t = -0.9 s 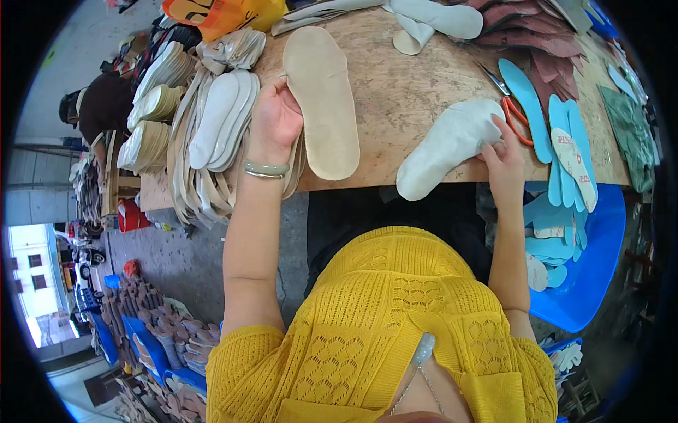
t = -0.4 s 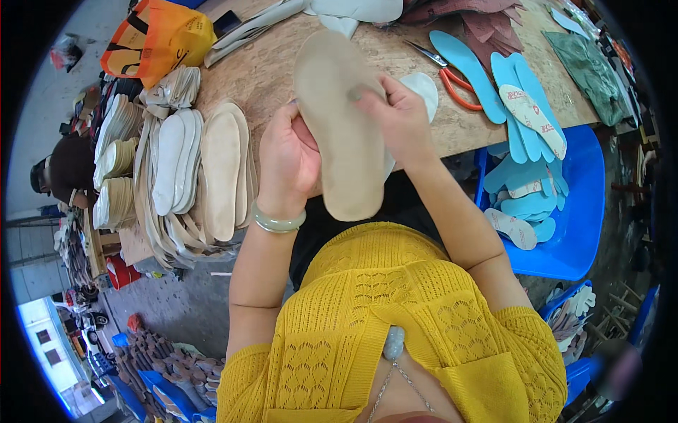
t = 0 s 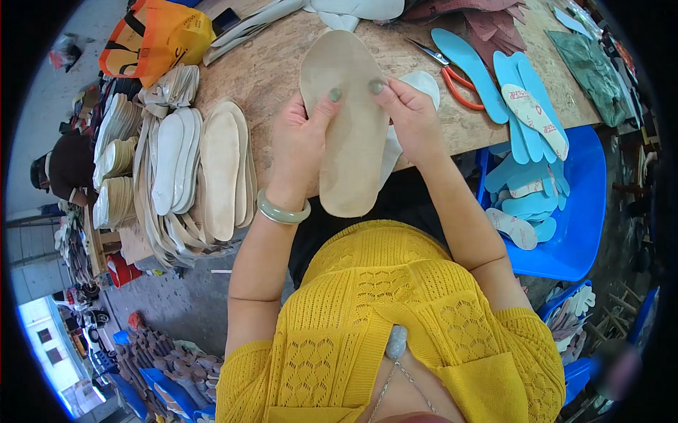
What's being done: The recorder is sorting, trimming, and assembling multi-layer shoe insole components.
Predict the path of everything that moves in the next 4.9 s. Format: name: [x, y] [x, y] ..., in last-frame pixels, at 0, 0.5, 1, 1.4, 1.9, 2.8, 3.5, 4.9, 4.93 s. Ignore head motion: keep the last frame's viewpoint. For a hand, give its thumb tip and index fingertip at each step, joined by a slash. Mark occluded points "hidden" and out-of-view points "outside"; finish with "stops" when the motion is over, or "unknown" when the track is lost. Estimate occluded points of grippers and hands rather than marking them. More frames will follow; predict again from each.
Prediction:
beige insole: [346, 123] [352, 144] [337, 146] [341, 138] [339, 128] [344, 139] [340, 126] [326, 139] [326, 133]
left hand: [329, 87]/[339, 90] [321, 98]/[332, 120] [312, 65]/[325, 81] [302, 58]/[307, 80] [309, 54]/[299, 80] [303, 51]/[315, 65] [349, 116]/[347, 103] [295, 58]/[307, 66] [292, 52]/[304, 60]
right hand: [372, 87]/[362, 86] [371, 77]/[361, 79] [356, 99]/[353, 104] [367, 112]/[367, 115] [367, 109]/[370, 109] [361, 93]/[353, 88] [367, 88]/[372, 80] [329, 72]/[325, 75] [327, 71]/[322, 76]

